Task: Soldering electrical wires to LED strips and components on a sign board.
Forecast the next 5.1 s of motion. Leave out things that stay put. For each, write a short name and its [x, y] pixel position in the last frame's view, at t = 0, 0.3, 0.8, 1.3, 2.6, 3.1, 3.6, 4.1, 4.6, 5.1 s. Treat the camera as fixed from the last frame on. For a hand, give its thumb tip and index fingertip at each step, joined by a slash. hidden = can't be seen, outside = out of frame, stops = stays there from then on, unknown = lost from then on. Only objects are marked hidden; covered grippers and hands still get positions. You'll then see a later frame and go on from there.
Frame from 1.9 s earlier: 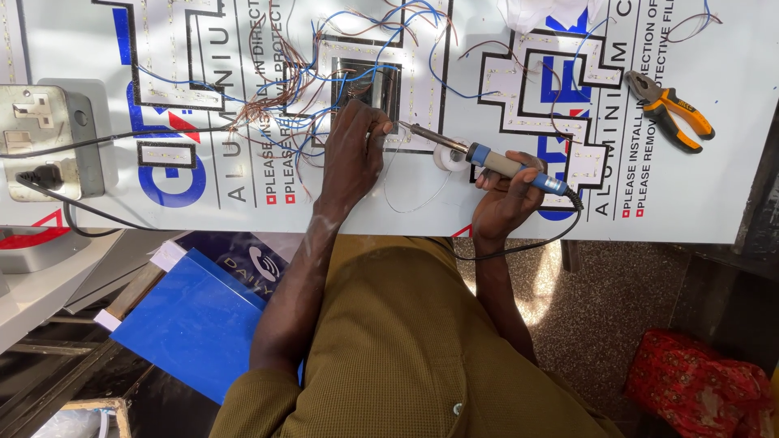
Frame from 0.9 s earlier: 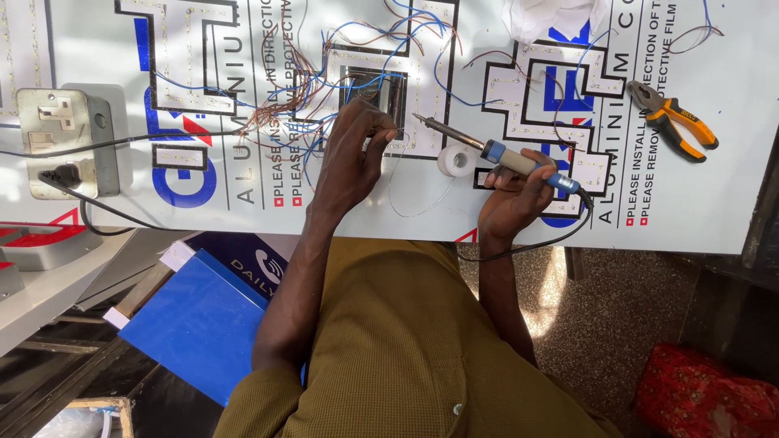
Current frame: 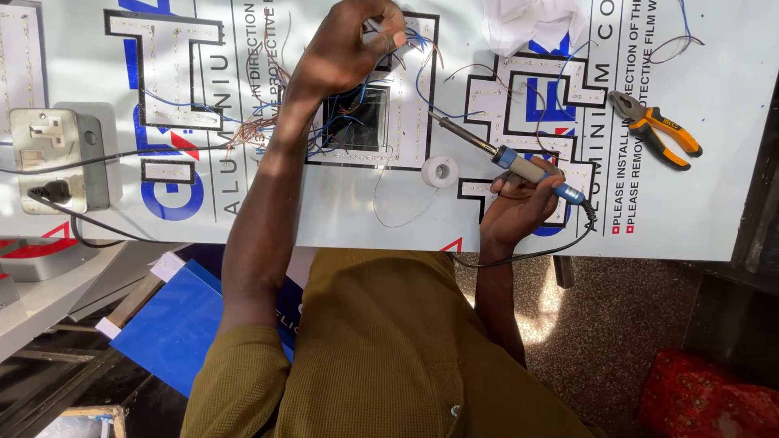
blue and grey soldering iron: [508, 159] [505, 156] [485, 157] [470, 165] [463, 171] [468, 170] [483, 162] [495, 167] [485, 152] [470, 170]
left hand: [405, 31]/[394, 37] [362, 97]/[355, 106] [355, 127]/[363, 130] [376, 141]/[377, 145] [372, 145]/[372, 150] [370, 143]/[371, 149] [364, 74]/[348, 87] [393, 65]/[386, 56] [345, 131]/[344, 135] [368, 146]/[377, 146]
right hand: [562, 181]/[532, 164] [559, 178]/[529, 161] [541, 177]/[514, 157] [523, 181]/[495, 164] [515, 185]/[489, 170] [520, 185]/[493, 168] [538, 181]/[509, 168] [547, 190]/[520, 173] [542, 174]/[514, 153] [522, 186]/[495, 169]

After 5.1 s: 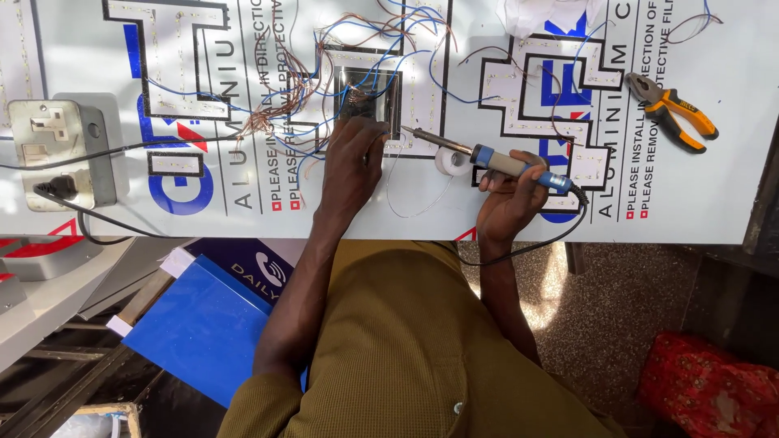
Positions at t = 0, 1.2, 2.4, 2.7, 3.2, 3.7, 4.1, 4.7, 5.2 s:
blue and grey soldering iron: [487, 157] [479, 161] [485, 159] [497, 155] [509, 154] [509, 151] [495, 144] [492, 158] [481, 162]
left hand: [383, 133]/[392, 133] [388, 135]/[392, 137] [389, 136]/[395, 135] [393, 121]/[398, 121] [397, 37]/[401, 37] [402, 58]/[401, 46] [356, 150]/[366, 150] [386, 138]/[389, 140] [389, 136]/[391, 136]
right hand: [543, 172]/[513, 155] [531, 174]/[504, 159] [538, 175]/[511, 159] [555, 176]/[525, 156] [565, 175]/[535, 159] [565, 171]/[536, 156] [553, 163]/[525, 144] [548, 177]/[524, 160] [535, 177]/[510, 162]

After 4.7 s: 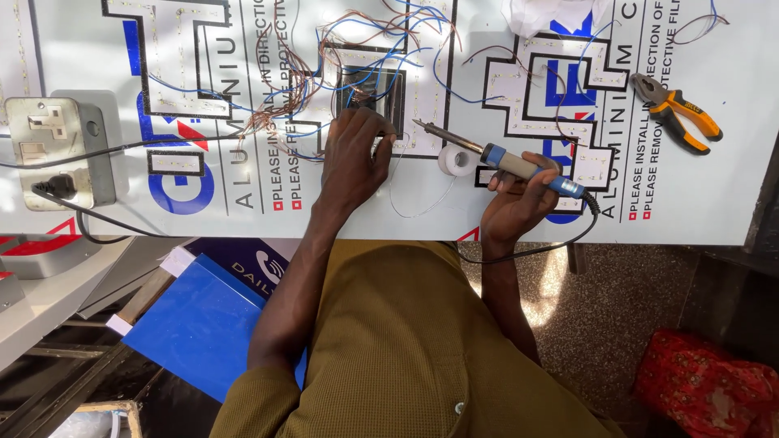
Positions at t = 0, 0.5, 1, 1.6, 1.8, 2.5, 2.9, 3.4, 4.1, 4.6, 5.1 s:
blue and grey soldering iron: [497, 157] [486, 161] [485, 161] [483, 162] [484, 162] [491, 161] [501, 155] [513, 150] [504, 146] [495, 149] [489, 162]
left hand: [389, 136]/[392, 138] [392, 134]/[394, 135] [394, 132]/[394, 134] [395, 133]/[394, 136] [395, 132]/[396, 134] [393, 132]/[396, 136] [401, 114]/[401, 118] [416, 53]/[415, 61] [363, 140]/[364, 141] [377, 165]/[377, 170] [393, 140]/[396, 141]
right hand: [553, 176]/[529, 159] [540, 177]/[514, 161] [537, 177]/[513, 162] [533, 180]/[509, 164] [533, 180]/[508, 165] [545, 181]/[518, 162] [556, 180]/[529, 157] [565, 177]/[539, 158] [559, 168]/[532, 153] [550, 174]/[525, 155] [541, 182]/[517, 164]

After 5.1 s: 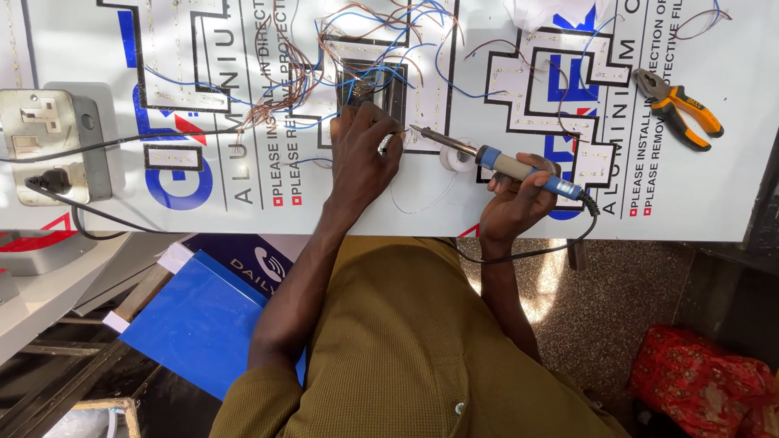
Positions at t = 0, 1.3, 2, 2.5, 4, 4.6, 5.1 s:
blue and grey soldering iron: [493, 158] [485, 159] [497, 160] [541, 145] [516, 122] [507, 137] outside
left hand: [396, 135]/[400, 136] [401, 131]/[404, 134] [400, 130]/[401, 134] [426, 79]/[420, 78] [358, 166]/[358, 149] [374, 139]/[397, 119] [365, 124]/[365, 109]
right hand: [546, 178]/[522, 160] [531, 177]/[511, 165] [555, 178]/[526, 163] [594, 178]/[571, 153] [477, 181]/[485, 166] [455, 194]/[471, 182] [359, 51]/[358, 35]

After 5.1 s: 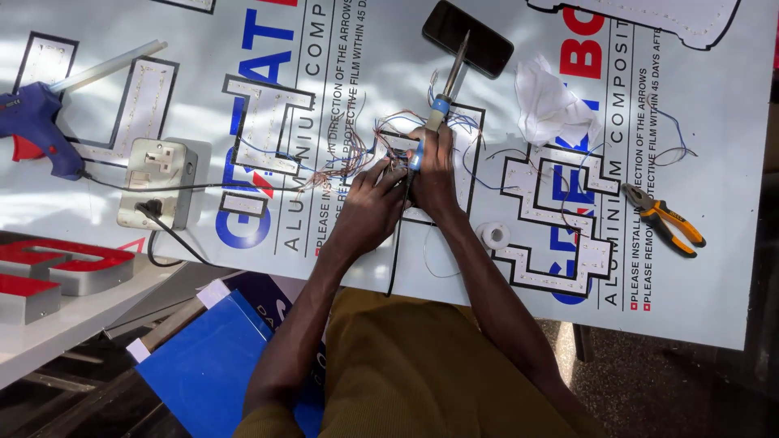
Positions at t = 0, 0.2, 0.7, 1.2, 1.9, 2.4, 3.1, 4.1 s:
blue and grey soldering iron: [439, 109] [436, 105] [448, 103] [446, 109] [458, 116] [494, 174] [490, 190] [570, 231]
bundle of brown and blue wires: [341, 169] [334, 163] [318, 163] [281, 167] [271, 151] stops
short blue wire: hidden [359, 213] [359, 213] [359, 213] [363, 206] [384, 189] [447, 227] [514, 240]
left hand: [407, 198]/[407, 187] [395, 188]/[388, 182] [388, 170]/[372, 156] [320, 156]/[321, 152] [372, 208]/[370, 201] [388, 202]/[396, 194] [435, 222]/[445, 222] [464, 210]/[458, 213]
right hand: [409, 146]/[411, 135] [410, 144]/[410, 135] [420, 139]/[418, 131] [420, 145]/[418, 137] [434, 153]/[428, 147] [434, 199]/[452, 206] [450, 225]/[457, 226] [619, 256]/[590, 234]

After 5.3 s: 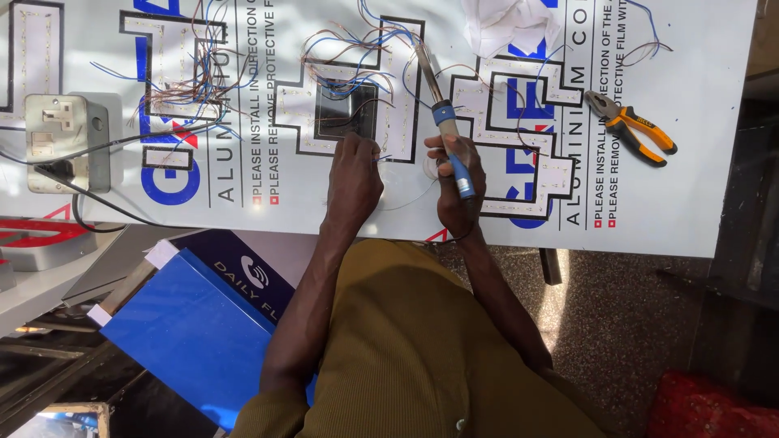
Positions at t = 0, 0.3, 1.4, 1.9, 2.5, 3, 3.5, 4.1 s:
blue and grey soldering iron: [444, 117] [442, 119] [401, 141] [391, 124] [384, 117] [389, 116] [391, 117] [402, 113]
short blue wire: [381, 157] [384, 145] [377, 159] [362, 155] [345, 162] [348, 156] [367, 165] [371, 153]
left hand: [369, 158]/[376, 156] [379, 148]/[389, 129] [380, 144]/[378, 139] [367, 140]/[366, 142] [335, 166]/[326, 167] [335, 155]/[331, 136] [356, 178]/[368, 170] [366, 150]/[370, 149]
right hand: [448, 168]/[448, 135] [423, 167]/[417, 154] [371, 189]/[379, 178] [360, 176]/[372, 162] [364, 164]/[366, 157] [368, 160]/[371, 157] [370, 161]/[375, 159] [364, 165]/[376, 146]

